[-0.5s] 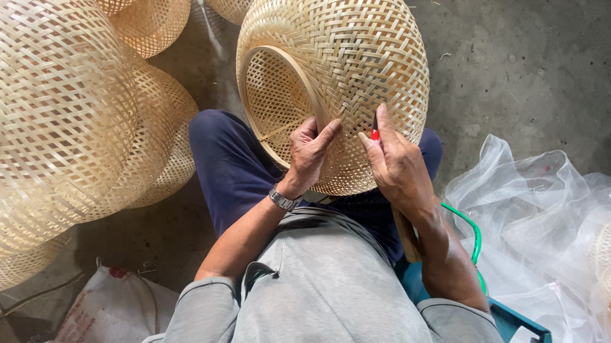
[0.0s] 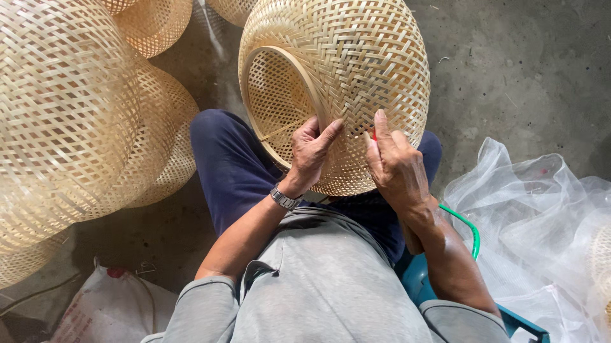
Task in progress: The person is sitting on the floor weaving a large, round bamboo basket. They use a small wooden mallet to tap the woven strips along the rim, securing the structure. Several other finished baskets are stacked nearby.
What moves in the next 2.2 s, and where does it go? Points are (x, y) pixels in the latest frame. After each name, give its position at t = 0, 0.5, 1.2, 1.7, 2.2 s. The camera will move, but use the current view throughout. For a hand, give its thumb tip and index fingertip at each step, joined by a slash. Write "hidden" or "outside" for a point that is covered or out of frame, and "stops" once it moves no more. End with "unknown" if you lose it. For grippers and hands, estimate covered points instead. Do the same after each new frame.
wooden-handled tool with red collar and metal tip: (392, 186) (430, 162) (447, 164) (447, 172) (451, 160)
right hand: (367, 143)/(380, 113) (404, 129)/(417, 89) (388, 137)/(401, 88) (392, 134)/(401, 87) (390, 139)/(393, 94)

